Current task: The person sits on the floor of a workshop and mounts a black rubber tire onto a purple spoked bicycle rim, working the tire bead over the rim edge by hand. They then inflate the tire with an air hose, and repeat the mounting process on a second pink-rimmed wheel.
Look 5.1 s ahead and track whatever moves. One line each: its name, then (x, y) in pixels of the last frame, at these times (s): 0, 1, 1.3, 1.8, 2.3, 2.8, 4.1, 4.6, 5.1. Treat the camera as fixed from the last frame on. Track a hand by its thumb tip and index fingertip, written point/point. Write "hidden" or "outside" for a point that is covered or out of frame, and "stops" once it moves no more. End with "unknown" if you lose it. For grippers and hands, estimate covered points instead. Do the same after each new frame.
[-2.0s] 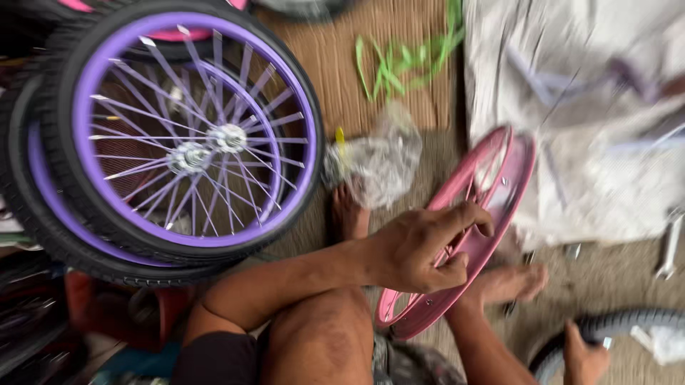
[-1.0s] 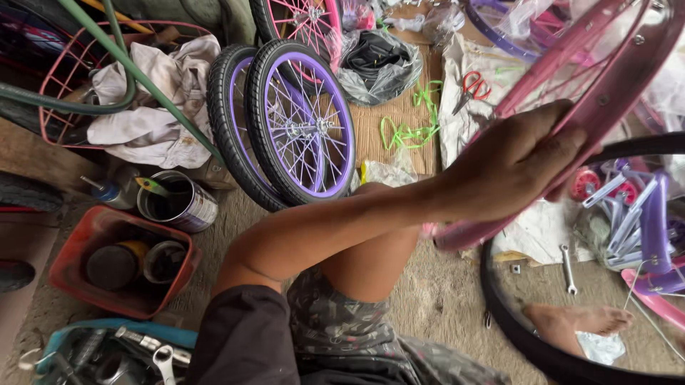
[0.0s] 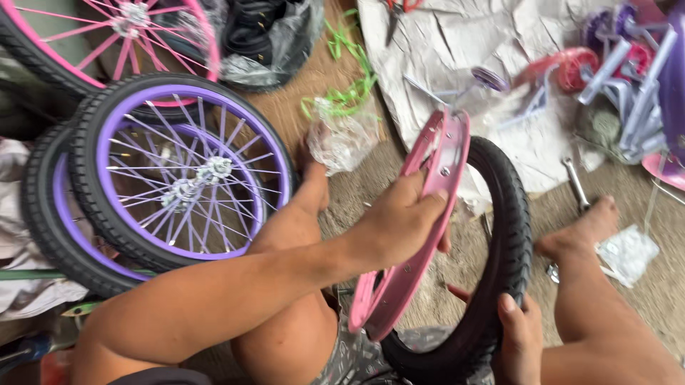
pink spoked bicycle rim: (412, 225) (430, 280) (432, 277) (430, 262) (408, 212) (393, 177) (541, 227) (627, 319) (579, 243)
black rubber tire: (460, 257) (462, 260) (460, 260) (461, 259) (473, 250) (448, 248) (361, 261) (445, 169) (431, 151)
left hand: (447, 191)/(451, 205) (461, 273)/(470, 287) (471, 285)/(464, 296) (461, 301)/(461, 291) (419, 190)/(435, 199) (379, 113)/(382, 131) (368, 353)/(359, 297) (458, 171)/(403, 188) (437, 186)/(411, 179)
right hand: (508, 296)/(481, 293) (517, 300)/(503, 266) (510, 304)/(499, 270) (514, 305)/(499, 270) (545, 307)/(503, 274) (493, 305)/(485, 260) (663, 282)/(634, 260) outside/(669, 309) outside/(670, 335)

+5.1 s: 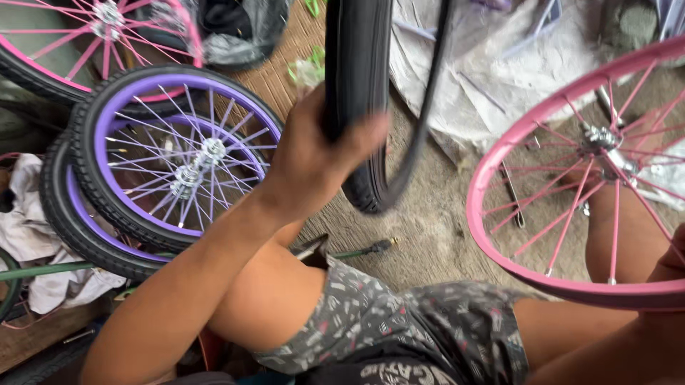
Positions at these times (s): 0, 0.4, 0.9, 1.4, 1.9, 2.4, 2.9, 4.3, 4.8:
pink spoked bicycle rim: (599, 166) (619, 179) (583, 164) (492, 152) (465, 157) (449, 161) (435, 160) (456, 158) (447, 157)
black rubber tire: (383, 86) (383, 76) (381, 113) (397, 161) (410, 172) (426, 152) (438, 145) (477, 147) (464, 146)
left hand: (388, 121)/(375, 122) (420, 93)/(394, 91) (380, 91)/(382, 96) (401, 170)/(397, 150) (428, 125)/(412, 133) (462, 64)/(455, 114) (475, 50)/(474, 100) (448, 60)/(419, 23) (430, 58)/(411, 10)
right hand: outside outside (662, 193)/(614, 204) (542, 183)/(511, 196) (504, 188)/(483, 210) (520, 186)/(499, 199) (498, 181)/(480, 197) (523, 189)/(503, 187) (517, 184)/(497, 196)

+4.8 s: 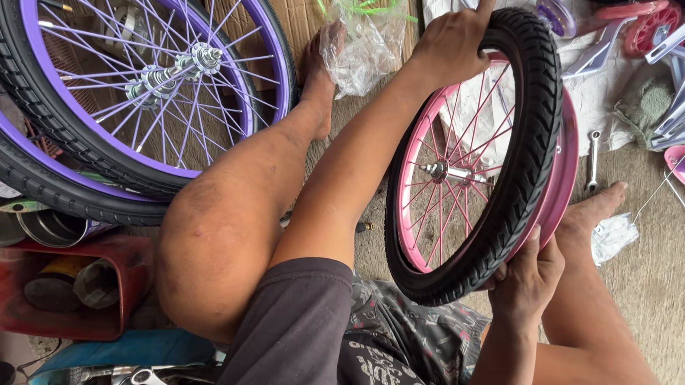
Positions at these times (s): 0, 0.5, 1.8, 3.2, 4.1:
pink spoked bicycle rim: (476, 173) (476, 175) (480, 186) (495, 213) (475, 227)
black rubber tire: (474, 158) (481, 160) (480, 173) (474, 221) (454, 230)
left hand: (482, 53)/outside (486, 55)/outside (463, 70)/(488, 16) (504, 114)/(513, 79) (506, 275)/(476, 248)
right hand: (539, 228)/(511, 230) (539, 228)/(517, 217) (532, 256)/(511, 246) (562, 305)/(509, 258) (487, 305)/(483, 231)

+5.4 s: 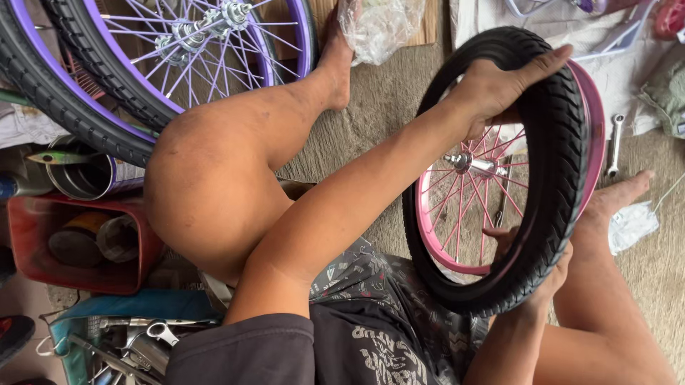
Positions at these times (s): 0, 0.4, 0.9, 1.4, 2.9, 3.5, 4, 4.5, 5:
pink spoked bicycle rim: (498, 169) (496, 159) (481, 159) (470, 160) (534, 178) (497, 180) (484, 176) (475, 165) (473, 164)
black rubber tire: (495, 171) (481, 159) (473, 160) (470, 163) (490, 158) (483, 160) (483, 159) (476, 154) (470, 160)
left hand: (563, 57)/(544, 84) (464, 18)/(469, 45) (451, 55)/(450, 66) (444, 53)/(430, 9) (437, 62)/(437, 3) (439, 67)/(437, 9) (438, 67)/outside (425, 58)/outside (439, 62)/(425, 10)
right hand: (547, 234)/(525, 236) (522, 239)/(504, 241) (500, 240)/(484, 244) (491, 254)/(483, 261) (601, 262)/(574, 282) (577, 272)/(548, 279) (545, 262)/(520, 269) (528, 233)/(504, 237) (522, 223)/(500, 219)

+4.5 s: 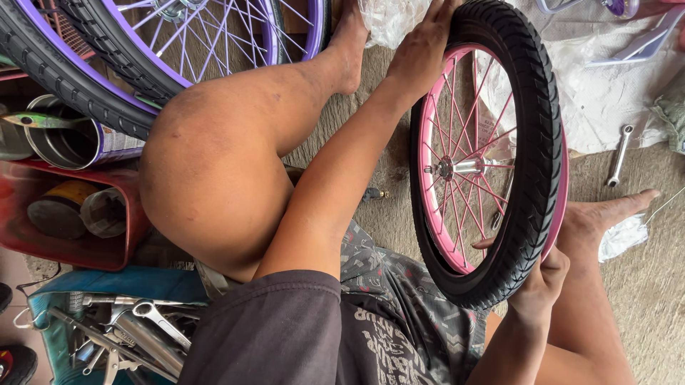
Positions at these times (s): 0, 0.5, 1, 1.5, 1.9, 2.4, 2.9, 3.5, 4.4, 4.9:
pink spoked bicycle rim: (484, 166) (482, 165) (476, 165) (462, 172) (468, 172) (459, 174) (442, 174) (450, 177) (444, 175) (463, 170)
black rubber tire: (486, 155) (478, 160) (450, 167) (434, 172) (441, 173) (433, 172) (416, 170) (428, 166) (432, 163) (446, 163)
left hand: (442, 47)/outside (456, 53)/outside (473, 112)/(467, 93) (453, 118)/(466, 119) (471, 125)/(471, 136) (460, 130)/(465, 132) (448, 91)/(467, 100) (479, 72)/(494, 92) (476, 92)/(493, 102) (473, 103)/(495, 114)
right hand: (531, 240)/(505, 242) (524, 230)/(503, 223) (486, 227)/(469, 238) (468, 231)/(448, 237) (467, 241)/(449, 243) (446, 244)/(426, 242) (428, 237)/(411, 235) (421, 237)/(404, 250) (411, 236)/(397, 248) (439, 229)/(418, 242)

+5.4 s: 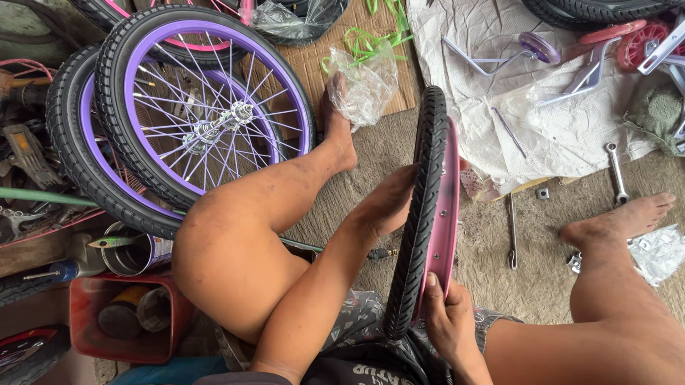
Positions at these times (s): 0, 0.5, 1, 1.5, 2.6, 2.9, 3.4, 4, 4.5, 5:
pink spoked bicycle rim: (439, 219) (441, 217) (453, 208) (459, 202) (457, 202) (456, 202) (457, 201) (466, 219) (455, 234) (447, 224)
black rubber tire: (417, 212) (423, 209) (445, 208) (455, 202) (449, 200) (447, 199) (439, 200) (454, 198) (467, 207) (457, 204)
left hand: (428, 162)/(460, 169) (431, 162)/(451, 174) (443, 206)/(456, 218) (478, 256)/(457, 229) (471, 256)/(457, 231) (476, 252)/(455, 227) (455, 256)/(440, 220) (452, 251)/(448, 214) (446, 233)/(458, 204) (415, 240)/(423, 209)
right hand: (429, 278)/(420, 298) (428, 274)/(413, 288) (469, 257)/(457, 267) (480, 252)/(459, 262) (473, 252)/(452, 260) (468, 252)/(452, 257) (454, 247)/(444, 254) (438, 282)/(469, 240) (464, 248)/(489, 179) (465, 257)/(478, 205)

